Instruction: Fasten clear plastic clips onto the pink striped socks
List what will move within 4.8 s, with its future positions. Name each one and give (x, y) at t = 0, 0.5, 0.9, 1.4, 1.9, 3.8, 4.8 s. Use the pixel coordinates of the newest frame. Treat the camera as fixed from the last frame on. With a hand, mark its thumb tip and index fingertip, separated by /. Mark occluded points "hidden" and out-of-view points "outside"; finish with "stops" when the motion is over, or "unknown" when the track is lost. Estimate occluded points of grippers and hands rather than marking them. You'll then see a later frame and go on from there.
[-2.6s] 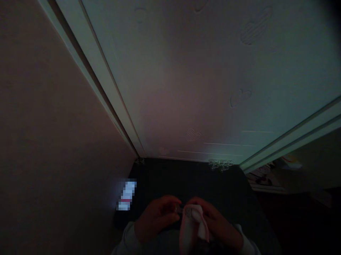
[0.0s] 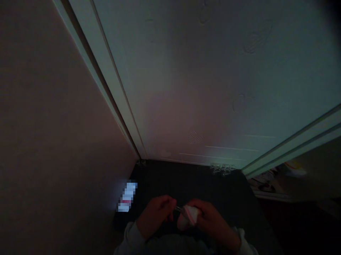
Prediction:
pink and white striped sock: (188, 216) (190, 224) (188, 222) (189, 223) (192, 232) (189, 200) (184, 209)
clear plastic clip: (178, 210) (182, 213) (181, 210) (177, 216) (183, 217) hidden (178, 208)
left hand: (177, 200)/(176, 211) (180, 218)/(183, 207) (174, 210)/(175, 195) (177, 206)/(175, 216) (180, 224)/(184, 212) (184, 209)/(190, 204) (183, 216)/(184, 203)
right hand: (195, 220)/(184, 216) (192, 219)/(188, 217) (192, 219)/(185, 216) (196, 226)/(183, 219) (192, 225)/(187, 222) unknown

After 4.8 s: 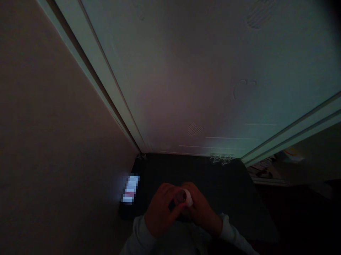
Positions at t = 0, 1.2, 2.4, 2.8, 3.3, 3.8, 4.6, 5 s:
pink and white striped sock: (185, 198) (190, 198) (191, 193) (190, 198) (191, 199) (193, 204) (191, 193) (190, 193)
left hand: (184, 204)/(185, 192) (186, 206)/(187, 194) (181, 195)/(177, 189) (182, 202)/(183, 191) (179, 199)/(175, 189) (180, 205)/(178, 193) (179, 199)/(178, 191) (181, 198)/(179, 190)
right hand: (181, 201)/(178, 193) (189, 188)/(186, 194) (202, 180)/(186, 191) (187, 193)/(185, 198) (191, 199)/(189, 196) (197, 212)/(183, 206) (198, 200)/(192, 179) (198, 197)/(198, 197)

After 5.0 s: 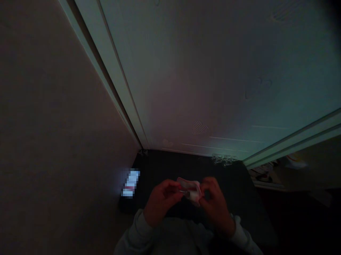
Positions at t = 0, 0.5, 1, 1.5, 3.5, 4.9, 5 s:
pink and white striped sock: (192, 191) (193, 200) (193, 211) (197, 212) (199, 184) (195, 185) (196, 187)
clear plastic clip: (184, 192) (184, 194) (185, 197) (187, 197) (183, 183) (186, 190) (185, 190)
left hand: (183, 196)/(181, 188) (182, 197)/(182, 188) (181, 202)/(183, 191) (182, 203)/(185, 193) (180, 189)/(179, 183) (184, 196)/(188, 188) (183, 197)/(184, 186)
right hand: (201, 196)/(201, 196) (193, 198)/(183, 194) (192, 202)/(185, 201) (191, 205)/(192, 203) (204, 184)/(192, 177) (194, 192)/(194, 189) (196, 195)/(195, 188)

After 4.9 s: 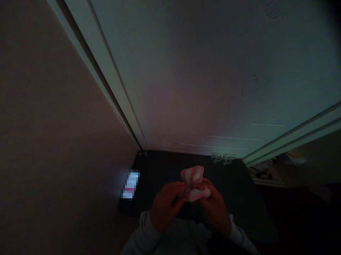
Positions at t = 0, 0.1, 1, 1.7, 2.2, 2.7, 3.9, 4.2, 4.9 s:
pink and white striped sock: (194, 185) (195, 188) hidden (193, 197) (197, 197) (198, 206) (205, 215) (203, 211) (200, 207)
clear plastic clip: (185, 191) (184, 191) (184, 196) (184, 189) (184, 190) (186, 194) (189, 200) (187, 198) (186, 194)
left hand: (184, 197)/(187, 188) (182, 198)/(183, 187) (184, 200)/(186, 189) (182, 190)/(182, 185) (181, 188)/(182, 187) (185, 186)/(181, 195) (186, 209)/(188, 200) (185, 204)/(188, 190) (182, 193)/(183, 186)

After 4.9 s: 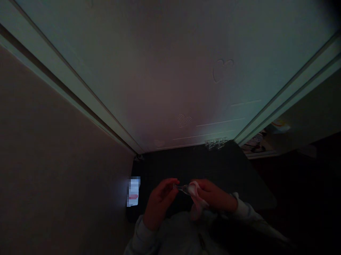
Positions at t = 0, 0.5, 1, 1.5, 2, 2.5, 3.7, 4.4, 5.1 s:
left hand: (177, 190)/(178, 182) (178, 193)/(179, 183) (179, 195)/(178, 184) (179, 196)/(181, 189) (178, 196)/(181, 190) (175, 191)/(175, 181) (177, 192)/(177, 185) (178, 195)/(178, 186) (179, 197)/(180, 190)
right hand: (190, 188)/(196, 196) (190, 188)/(198, 195) (191, 183)/(195, 191) (191, 196)/(194, 201) (189, 197)/(194, 204) (188, 198)/(194, 203) (191, 198)/(195, 201) (192, 198)/(195, 200) (190, 194)/(193, 198)

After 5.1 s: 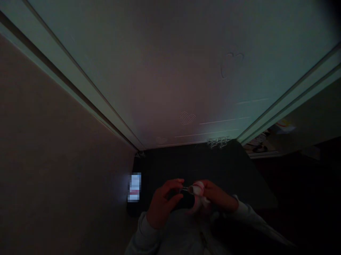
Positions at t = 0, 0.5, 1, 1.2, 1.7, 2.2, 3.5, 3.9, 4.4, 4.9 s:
pink and white striped sock: (199, 196) (196, 193) (195, 193) (195, 193) (193, 189) (193, 186) (192, 191) (197, 178) (192, 188) (194, 190)
clear plastic clip: (187, 189) (184, 186) (183, 187) (183, 188) (183, 186) (183, 183) (183, 185) (181, 182) (182, 185) (182, 185)
left hand: (181, 195)/(183, 188) (175, 182)/(177, 176) (180, 182)/(180, 182) (180, 184)/(180, 182) (179, 186)/(179, 179) (180, 187)/(179, 180) (179, 186)/(178, 179) (177, 185)/(175, 181) (184, 188)/(181, 183) (185, 190)/(183, 185)
right hand: (193, 192)/(195, 196) (190, 190)/(195, 195) (192, 195)/(195, 196) (194, 195)/(194, 195) (194, 190)/(189, 188) (194, 185)/(189, 182) (194, 184)/(191, 183) (199, 171)/(196, 177) (188, 189)/(183, 184) (188, 181)/(187, 186)

